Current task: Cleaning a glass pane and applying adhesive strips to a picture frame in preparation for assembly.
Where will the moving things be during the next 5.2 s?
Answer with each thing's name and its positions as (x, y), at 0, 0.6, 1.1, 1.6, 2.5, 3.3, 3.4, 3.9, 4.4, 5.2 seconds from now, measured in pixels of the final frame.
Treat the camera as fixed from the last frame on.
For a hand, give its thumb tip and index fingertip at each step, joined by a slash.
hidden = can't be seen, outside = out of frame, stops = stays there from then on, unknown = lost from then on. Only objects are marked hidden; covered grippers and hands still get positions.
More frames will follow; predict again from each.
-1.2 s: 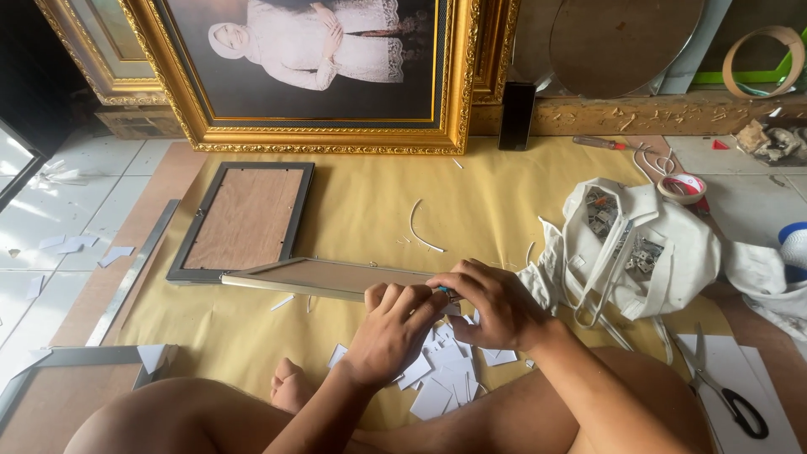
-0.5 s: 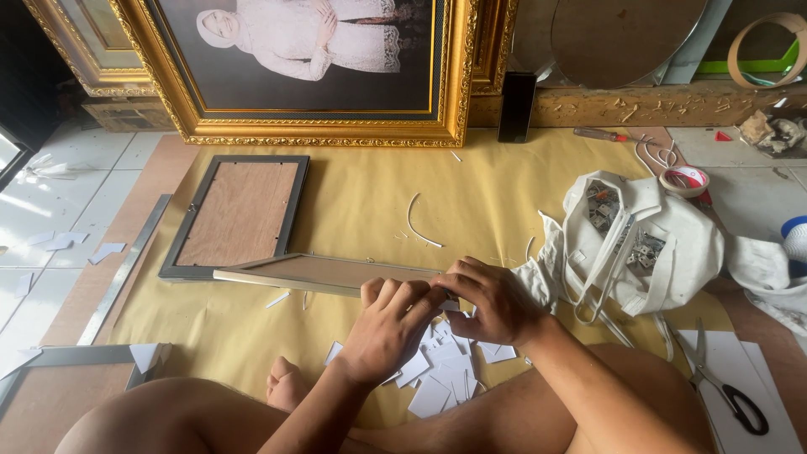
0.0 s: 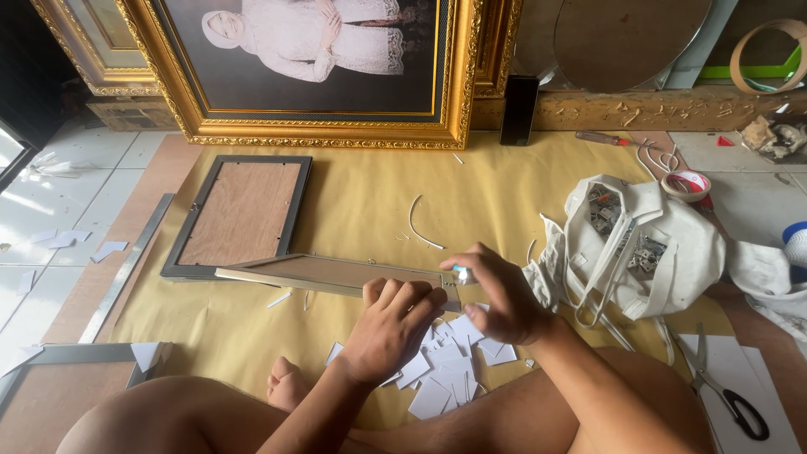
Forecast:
small plain gold picture frame: (340, 275) (339, 275) (380, 237) (398, 247) (384, 230) stops
small blue and metal stapler: (462, 274) (449, 290) (492, 236) (495, 250) (396, 252) (393, 260) (391, 261) (392, 270) (389, 267) (385, 270)
left hand: (433, 305)/(441, 299) (430, 303)/(442, 295) (418, 259)/(408, 208) (394, 289)/(392, 255) (407, 268)/(406, 274) (398, 267)/(394, 261) (399, 266)/(395, 260) (397, 268)/(393, 262) (393, 268)/(385, 265) (387, 273)/(380, 270)
right hand: (466, 304)/(445, 265) (445, 311)/(432, 282) (469, 231)/(469, 231) (478, 244)/(487, 262) (404, 255)/(395, 242) (428, 239)/(435, 236) (424, 246)/(424, 242) (420, 246)/(422, 240) (417, 252)/(419, 239) (413, 266)/(413, 256)

